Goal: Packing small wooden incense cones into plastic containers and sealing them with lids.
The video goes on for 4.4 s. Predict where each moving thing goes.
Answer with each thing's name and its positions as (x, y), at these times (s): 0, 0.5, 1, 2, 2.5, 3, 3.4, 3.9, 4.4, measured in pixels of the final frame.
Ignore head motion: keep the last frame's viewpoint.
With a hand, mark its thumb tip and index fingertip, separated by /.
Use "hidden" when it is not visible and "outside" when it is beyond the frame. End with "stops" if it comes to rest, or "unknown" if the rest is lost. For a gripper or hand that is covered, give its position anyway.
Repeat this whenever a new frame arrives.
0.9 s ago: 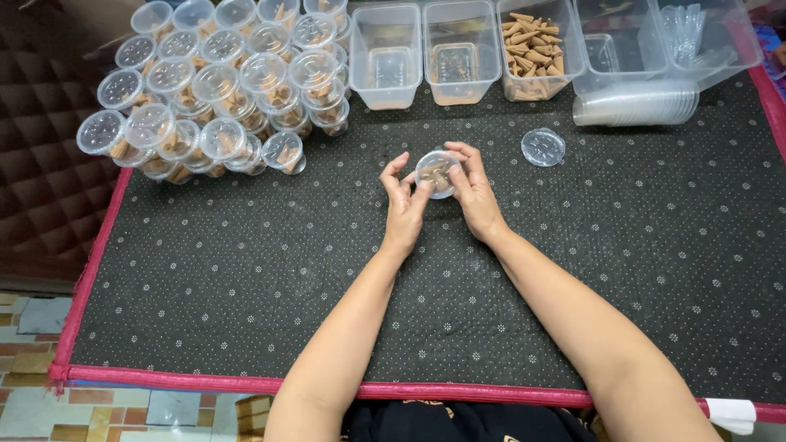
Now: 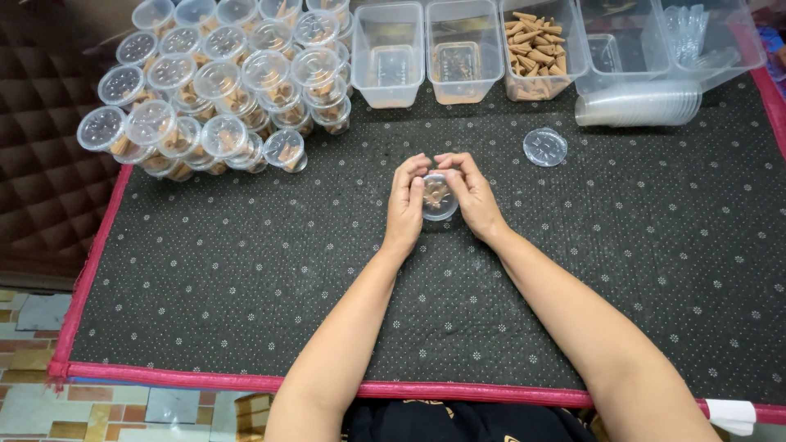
left hand: (417, 176)/(429, 161) (428, 181)/(434, 172) (424, 177)/(433, 174) (431, 181)/(432, 180) (426, 180)/(430, 174) (427, 180)/(431, 173) (432, 185)/(435, 179) (427, 184)/(429, 181) (430, 184)/(426, 170)

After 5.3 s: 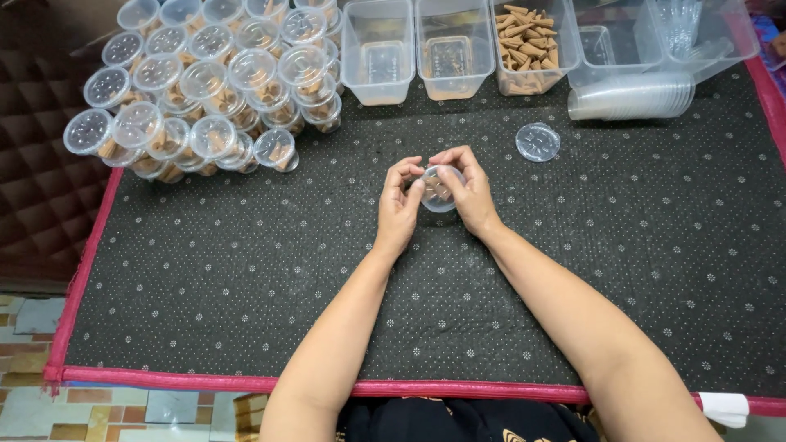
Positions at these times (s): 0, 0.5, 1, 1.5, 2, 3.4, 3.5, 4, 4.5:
small clear lidded cup of incense cones: (440, 189) (437, 193) (431, 181) (383, 153) (327, 147) (315, 143) stops
left hand: (422, 180)/(421, 174) (420, 179)/(421, 173) (412, 176)/(406, 166) (353, 177)/(353, 168) (322, 171)/(312, 154) (309, 164)/(303, 152) stops
right hand: (439, 166)/(442, 164) (435, 168)/(437, 167) (441, 158)/(442, 157) (397, 141)/(404, 136) (345, 146)/(347, 130) (336, 166)/(337, 140) stops

